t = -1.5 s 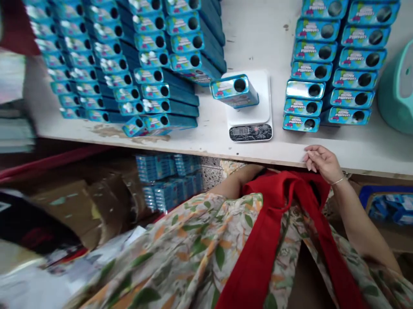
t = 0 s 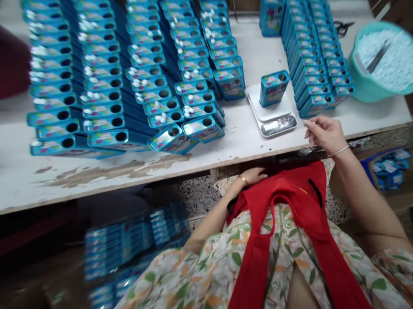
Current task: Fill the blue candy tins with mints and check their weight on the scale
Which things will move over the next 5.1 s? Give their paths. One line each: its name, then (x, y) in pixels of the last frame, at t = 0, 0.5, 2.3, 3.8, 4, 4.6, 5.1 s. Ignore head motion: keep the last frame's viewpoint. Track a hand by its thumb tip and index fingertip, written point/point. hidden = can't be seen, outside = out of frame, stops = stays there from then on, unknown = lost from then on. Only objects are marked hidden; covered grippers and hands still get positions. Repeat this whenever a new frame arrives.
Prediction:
pinch of white mints: hidden hidden hidden hidden (301, 58) (286, 61) (287, 67)
left hand: (267, 175)/(268, 171) (266, 171)/(269, 165) (255, 132)/(256, 126) (249, 135)/(249, 133) stops
right hand: (302, 119)/(307, 126) (284, 64)/(292, 75) (299, 74)/(299, 77) unknown

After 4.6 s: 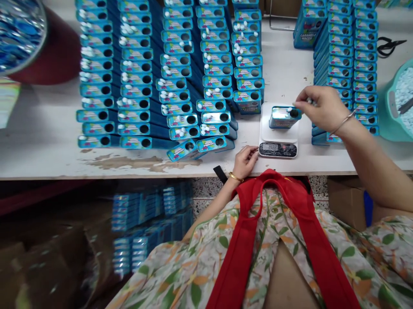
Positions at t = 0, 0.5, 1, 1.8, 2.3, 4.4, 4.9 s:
pinch of white mints: (308, 101) (308, 108) (302, 104) (310, 118) (301, 107) hidden hidden
right hand: (292, 104)/(296, 107) (301, 98)/(304, 99) (290, 109)/(292, 103) (310, 109)/(312, 106) (292, 102)/(295, 105) unknown

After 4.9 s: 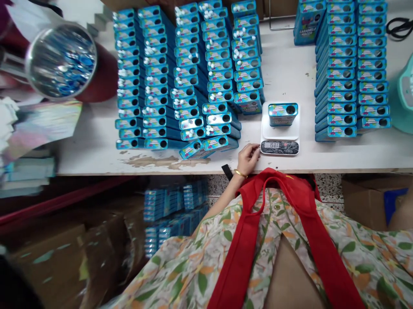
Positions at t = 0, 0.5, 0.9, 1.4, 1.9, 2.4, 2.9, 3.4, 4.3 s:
blue candy tin: (282, 114) (282, 114) (282, 114) (282, 114) (282, 114) (290, 118) (284, 119) (284, 121) (308, 36)
pinch of white mints: hidden (366, 83) (336, 121) (313, 151) (307, 144) (299, 135) (296, 136) (298, 135) (305, 152)
left hand: (259, 149)/(260, 147) (259, 149)/(260, 147) (259, 149)/(261, 147) (259, 149)/(261, 147) (275, 138)/(271, 121) (287, 126)/(294, 118) (285, 127)/(288, 120) (284, 130)/(288, 119) (295, 45)/(297, 32)

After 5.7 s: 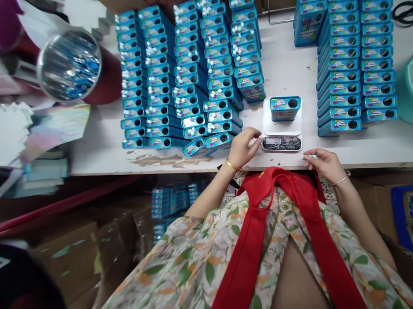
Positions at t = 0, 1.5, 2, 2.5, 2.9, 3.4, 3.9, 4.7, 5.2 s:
blue candy tin: (285, 108) (285, 108) (285, 108) (285, 108) (285, 108) (285, 108) (285, 108) (287, 107) (298, 69)
pinch of white mints: (312, 156) hidden hidden (395, 70) (348, 117) (315, 150) (316, 153) (295, 149) (309, 154)
left hand: (263, 138)/(260, 138) (258, 148)/(258, 149) (258, 148)/(258, 148) (266, 135)/(267, 134) (266, 139)/(267, 136) (272, 105)/(269, 102) (275, 106)/(268, 104) (292, 113)/(286, 111) (294, 73)/(303, 60)

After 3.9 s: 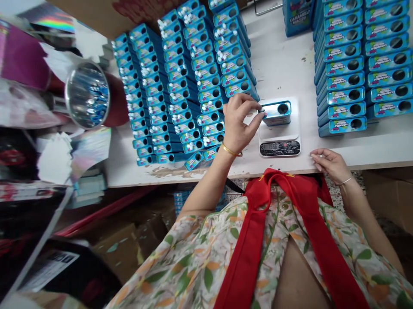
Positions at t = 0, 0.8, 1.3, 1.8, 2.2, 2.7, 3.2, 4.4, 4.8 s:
blue candy tin: (276, 113) (276, 114) (290, 64) (302, 18) stops
blue candy tin: (240, 90) (240, 90) (240, 90) (240, 90) (245, 88) (277, 112) stops
pinch of white mints: (318, 156) (292, 155) (310, 158) (312, 157) (302, 159) (306, 162) (310, 164) hidden hidden
left hand: (265, 113)/(259, 110) (281, 122)/(276, 118) (286, 70)/(294, 53) (288, 50)/(289, 30) (249, 95)/(246, 95) (283, 113)/(285, 107) (257, 144)/(255, 144) (254, 153)/(254, 156) (254, 152)/(254, 156)
right hand: (312, 156)/(312, 154) (298, 135)/(286, 146) (307, 156)/(304, 153) (307, 157)/(304, 156) (304, 156)/(302, 158) (303, 165)/(304, 169) (302, 163)/(304, 163) unknown

